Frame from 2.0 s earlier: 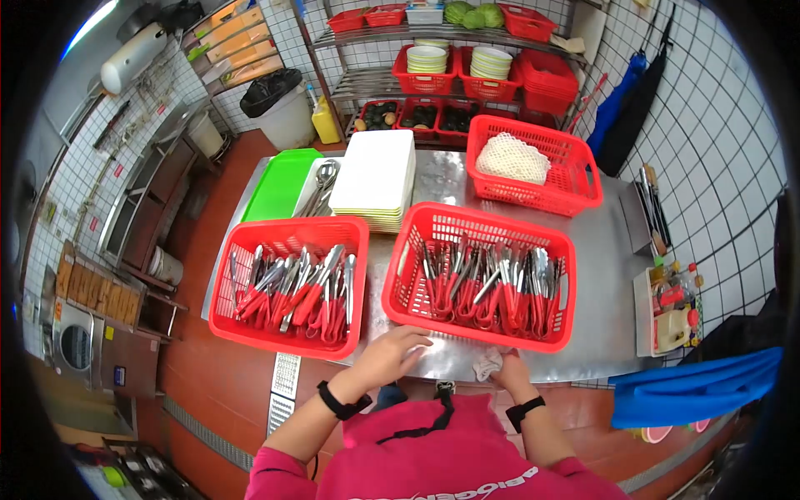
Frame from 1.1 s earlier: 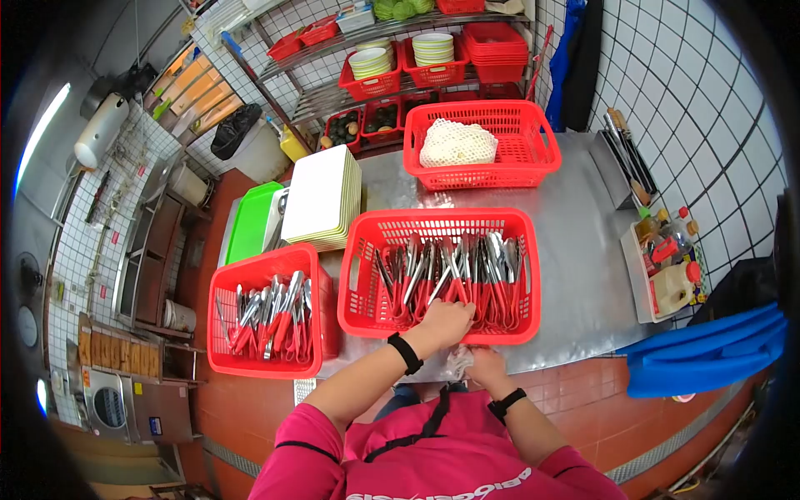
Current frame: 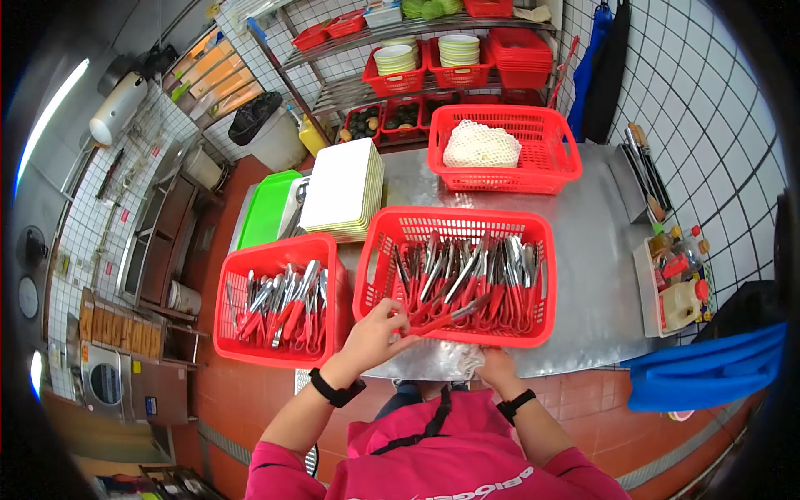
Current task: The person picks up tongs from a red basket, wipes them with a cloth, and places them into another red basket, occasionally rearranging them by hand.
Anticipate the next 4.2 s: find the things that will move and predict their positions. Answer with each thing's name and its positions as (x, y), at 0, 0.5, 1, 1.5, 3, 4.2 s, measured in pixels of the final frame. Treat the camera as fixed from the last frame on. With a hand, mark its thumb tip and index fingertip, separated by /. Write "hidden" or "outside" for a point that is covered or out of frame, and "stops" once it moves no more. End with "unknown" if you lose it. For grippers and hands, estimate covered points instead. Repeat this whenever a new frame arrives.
white wiping cloth: (466, 361) (467, 367) (380, 342) (331, 331) (321, 343) (481, 359)
red-handled tongs: (448, 315) (400, 326) (337, 333) (278, 345) (259, 314) (260, 314)
left hand: (417, 339)/(403, 331) (378, 358)/(364, 353) (326, 358)/(318, 356) (270, 368)/(263, 369) (261, 342)/(253, 342) (306, 346)/(305, 335)
right hand: (478, 367)/(480, 352) (469, 378)/(473, 361) (393, 358)/(392, 331) (337, 346)/(337, 328) (328, 359)/(329, 333) (482, 366)/(492, 350)

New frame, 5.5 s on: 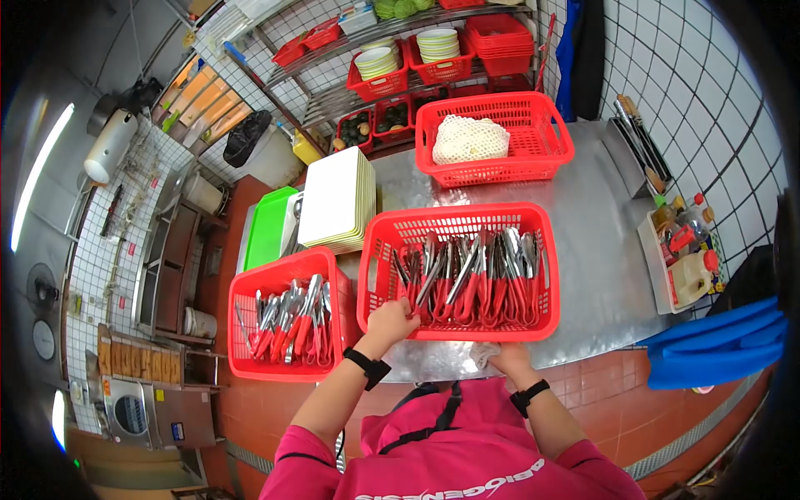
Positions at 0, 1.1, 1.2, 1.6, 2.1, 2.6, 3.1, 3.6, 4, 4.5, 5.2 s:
white wiping cloth: (484, 355) (414, 362) (387, 345) (366, 315) (298, 360) (335, 329) (324, 349) stops
all-steel tongs: (429, 280) (366, 320) (364, 323) (344, 348) (328, 356) (294, 334) (262, 336) (262, 343) (253, 331) (270, 325) (278, 320)
left hand: (422, 318)/(405, 317) (312, 351)/(309, 357) (309, 354)/(306, 356) (291, 377)/(292, 362) (285, 374)/(286, 364) (257, 369)/(256, 361) (236, 370)/(236, 366) (235, 379)/(236, 376) (232, 361)/(231, 358) (248, 351)/(241, 344) (257, 350)/(250, 337)
right hand: (489, 359)/(493, 338) (423, 378)/(426, 357) (396, 365)/(398, 341) (374, 334)/(377, 306) (311, 375)/(302, 350) (344, 344)/(342, 317) (330, 362)/(328, 338) stops

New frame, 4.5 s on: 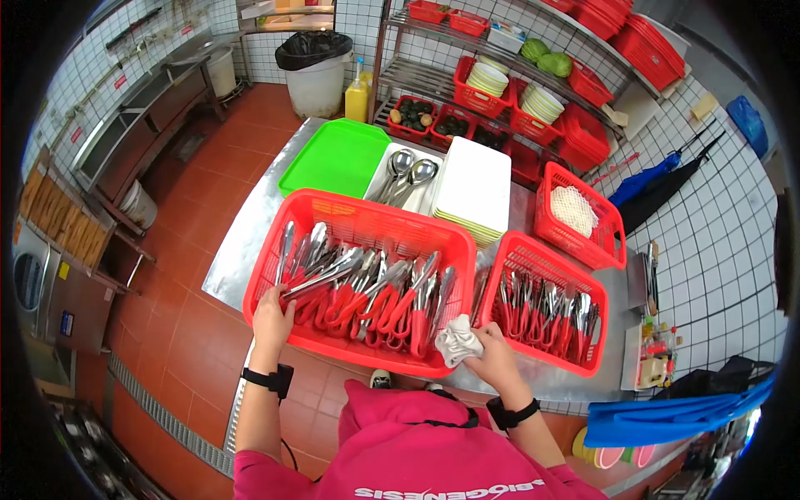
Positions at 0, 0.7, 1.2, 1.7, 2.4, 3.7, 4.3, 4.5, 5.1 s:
white wiping cloth: (458, 341) (463, 346) (508, 382) (533, 384) (534, 382) (539, 344) (515, 323) (487, 334) (476, 332)
red-handled tongs with long steel arms: (554, 314) (554, 314) (554, 314) (554, 314) (551, 315) (525, 340) (440, 317) (445, 327) (311, 259)
left hand: (292, 300)/(284, 287) (299, 302)/(290, 279) (318, 298)/(316, 280) (507, 330)/(500, 325) (536, 346)/(525, 338) (495, 360)/(486, 362) (379, 355)/(380, 363) (376, 357)/(378, 364) (275, 302)/(282, 315)
right hand: (465, 357)/(468, 333) (475, 363)/(476, 337) (515, 393)/(514, 377) (536, 390)/(542, 379) (535, 390)/(541, 373) (543, 363)/(549, 334) (523, 340)/(530, 315) (492, 344)/(498, 315) (484, 348)/(491, 322)

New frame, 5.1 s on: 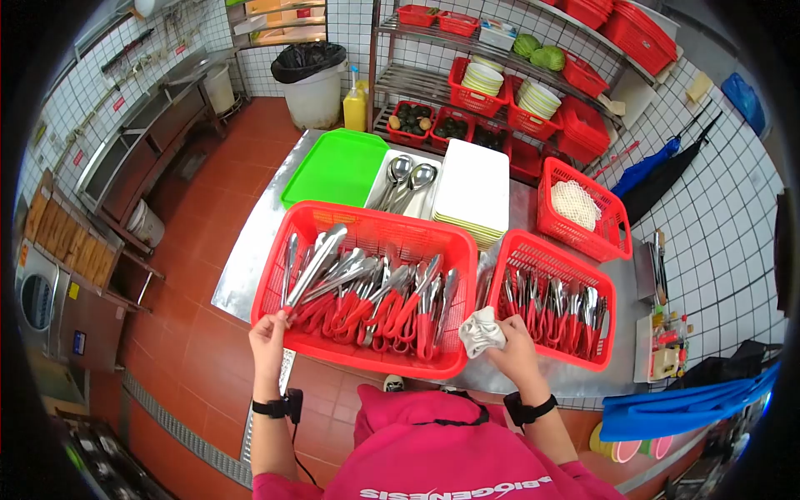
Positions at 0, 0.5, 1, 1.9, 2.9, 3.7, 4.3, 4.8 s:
white wiping cloth: (480, 332) (475, 335) (478, 338) (513, 350) (509, 348) (503, 348) stops
all-steel tongs: (338, 279) (338, 279) (338, 279) (338, 279) (331, 282) (341, 286) (311, 279) (302, 272)
left hand: (281, 313)/(289, 325) (281, 295)/(273, 293) (296, 307)/(287, 290) (303, 314)/(290, 290) (318, 326)/(303, 325) (311, 313)/(306, 312) (306, 319)/(293, 311) (295, 314)/(285, 301)
right hand: (489, 348)/(494, 322) (483, 351)/(489, 326) (486, 354)/(492, 328) (522, 363)/(524, 338) (518, 362)/(521, 338) (513, 362)/(513, 337) stops

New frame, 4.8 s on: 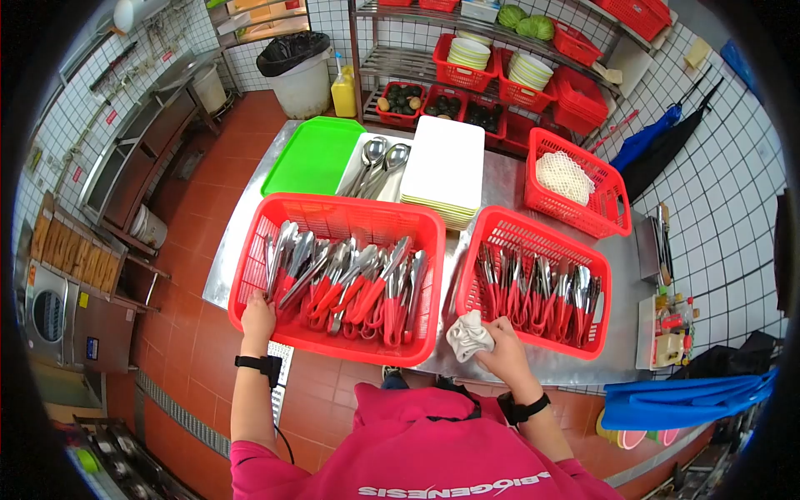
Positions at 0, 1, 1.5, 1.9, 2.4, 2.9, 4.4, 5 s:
white wiping cloth: (469, 336) (489, 366) (511, 370) (531, 368) (535, 368) (534, 372) (552, 376) (551, 309)
all-steel tongs: (276, 262) (293, 265) stops
red-handled tongs: hidden hidden hidden hidden (602, 308) (598, 308) (583, 322) (501, 328)
left hand: (271, 303)/(262, 291) (278, 298)/(265, 297) (281, 300)/(272, 295) (409, 303)/(407, 295) (557, 348)/(546, 348) (587, 353)/(582, 342) (538, 346)/(528, 343) (447, 363)/(439, 363)
right hand: (478, 352)/(479, 323) (497, 376)/(498, 359) (517, 380)/(515, 362) (534, 378)/(542, 362) (538, 376)/(543, 362) (538, 375)/(542, 361) (560, 385)/(556, 369) (551, 322)/(557, 303)

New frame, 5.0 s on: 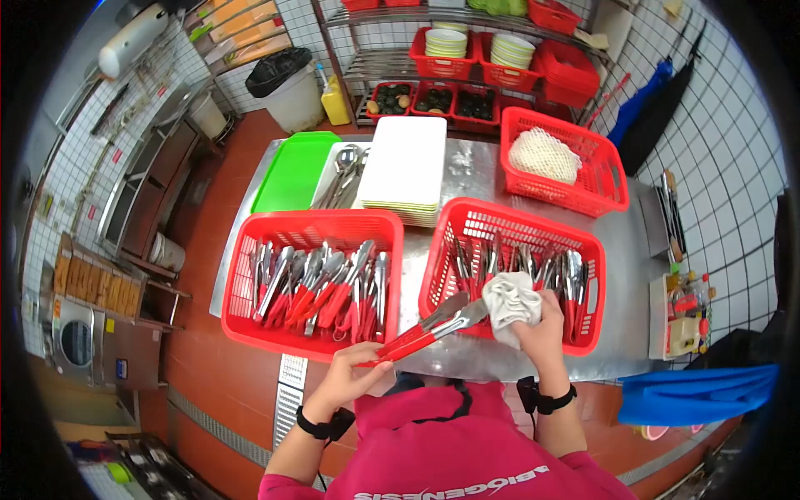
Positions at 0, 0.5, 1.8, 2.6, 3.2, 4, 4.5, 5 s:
white wiping cloth: (511, 305) (423, 301) (392, 331) (396, 334) (393, 331) (404, 333) (403, 332) (431, 357)
red-handled tongs: (431, 330) (347, 347) (258, 290) (240, 318) (263, 312) (285, 298) (289, 295) (282, 293)
left hand: (389, 365)/(383, 364) (322, 374)/(319, 374) (276, 326)/(274, 337) (234, 338)/(228, 342) (255, 326)/(251, 333) (280, 320)/(276, 322) (284, 320)/(277, 312) (274, 313)/(274, 308)
right hand: (511, 320)/(518, 298) (433, 321)/(433, 300) (399, 347)/(400, 328) (403, 350)/(405, 332) (399, 348)/(401, 329) (410, 349)/(413, 331) (410, 348)/(411, 330) (440, 367)/(439, 348)

